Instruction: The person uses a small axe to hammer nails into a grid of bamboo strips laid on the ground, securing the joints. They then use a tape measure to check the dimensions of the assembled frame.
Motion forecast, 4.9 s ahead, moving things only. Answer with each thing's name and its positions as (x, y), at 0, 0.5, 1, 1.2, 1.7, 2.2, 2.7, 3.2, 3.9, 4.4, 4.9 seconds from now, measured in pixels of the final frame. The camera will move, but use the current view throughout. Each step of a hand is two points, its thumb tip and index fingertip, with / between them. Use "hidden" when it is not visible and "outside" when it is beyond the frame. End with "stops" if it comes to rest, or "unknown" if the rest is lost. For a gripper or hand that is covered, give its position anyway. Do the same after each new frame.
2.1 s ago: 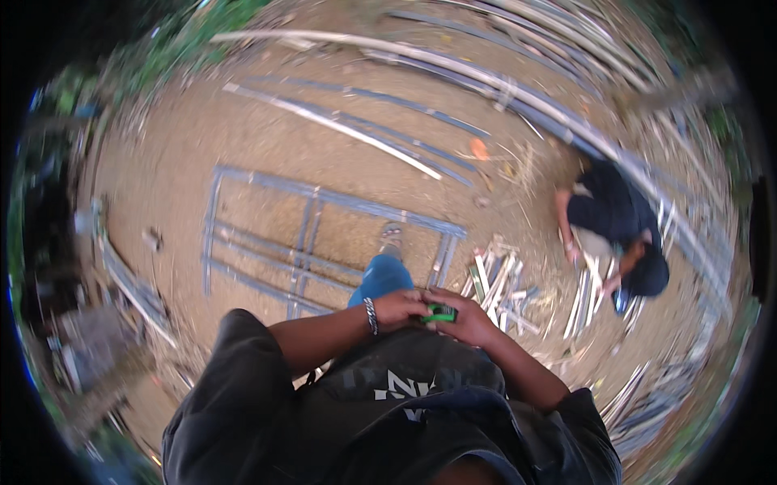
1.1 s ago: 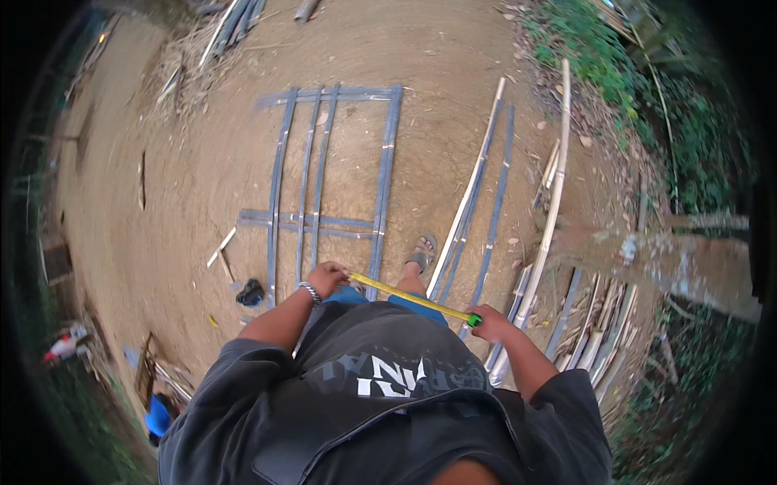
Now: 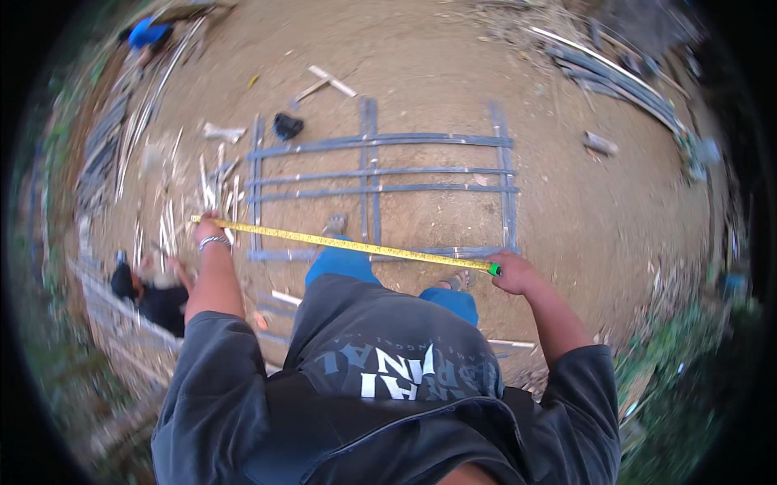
green tape measure with yellow blade: (494, 269) (491, 288) (525, 272) (514, 257) (451, 231) (441, 237) (439, 239) (487, 237) (522, 240) stops
left hand: (201, 216)/(204, 216) (338, 300)/(346, 297) (318, 287)/(322, 286) (342, 268)/(338, 268) (359, 235)/(338, 236) (355, 242)/(336, 245) (354, 246)/(335, 247) (370, 256)/(358, 244) (380, 266)/(376, 246) stops
right hand: (493, 279)/(486, 264) (495, 296)/(486, 284) (533, 277)/(527, 264) (523, 262)/(518, 253) (455, 236)/(451, 227) (443, 242)/(439, 233) (442, 244)/(437, 235) (491, 246)/(486, 236) (524, 247)/(521, 238) stops

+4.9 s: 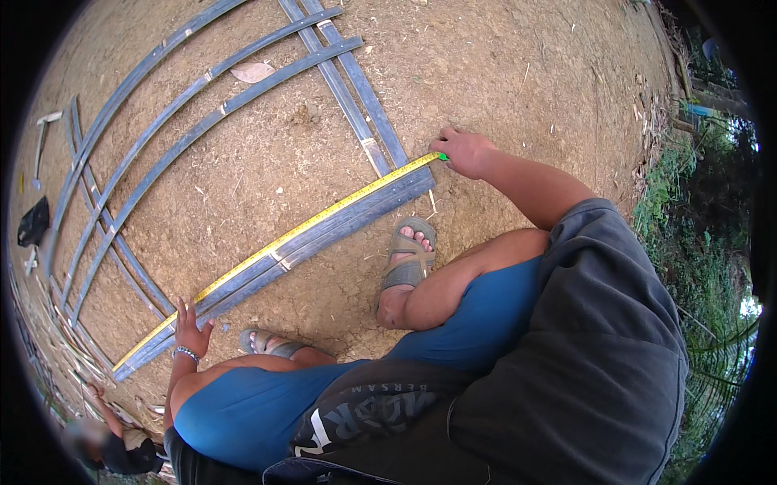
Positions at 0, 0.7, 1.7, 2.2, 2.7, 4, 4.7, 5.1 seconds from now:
left hand: (210, 324)/(189, 298) (202, 334)/(188, 334) (206, 320)/(195, 331) (206, 318)/(194, 328) (205, 317)/(194, 325) stops
right hand: (450, 166)/(437, 150) (462, 154)/(445, 139) stops

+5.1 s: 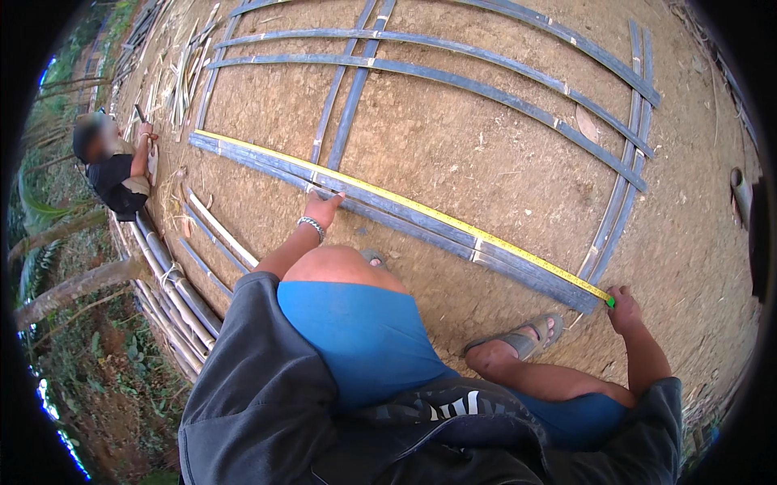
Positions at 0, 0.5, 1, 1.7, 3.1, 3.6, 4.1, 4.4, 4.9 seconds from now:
green tape measure with yellow blade: (611, 302) (611, 302) (611, 302) (614, 299) (604, 316) (607, 323) (609, 320) stops
left hand: (340, 194)/(322, 190) (342, 196)/(319, 191) (341, 194)/(319, 192) (338, 189)/(312, 175) (311, 160)/(314, 154) (322, 167)/(327, 158) (325, 174)/(330, 167) (326, 174)/(332, 167) (332, 178)/(336, 170)
right hand: (611, 313)/(612, 295) (611, 313)/(612, 294) (610, 313)/(612, 295) (615, 310)/(614, 293) (624, 320)/(627, 301) stops

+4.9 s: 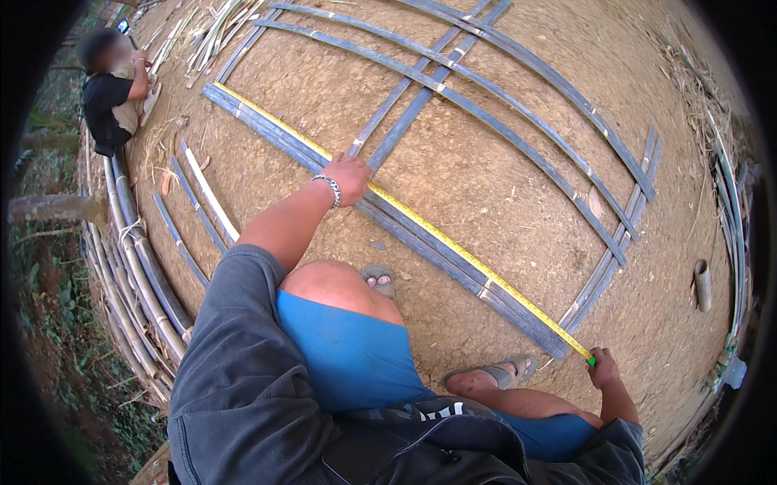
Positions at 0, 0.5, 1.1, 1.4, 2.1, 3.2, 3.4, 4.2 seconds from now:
green tape measure with yellow blade: (591, 360) (593, 359) (584, 350) (579, 350) (573, 351) stops
left hand: (361, 183)/(364, 177) (361, 184)/(367, 175) (365, 231)/(365, 195) (377, 247)/(390, 209) (360, 255)/(384, 211) (354, 250)/(378, 206) stops
right hand: (589, 370)/(593, 355) (589, 369)/(592, 353) (582, 360)/(583, 344) (578, 360)/(579, 344) (572, 356)/(575, 346) stops

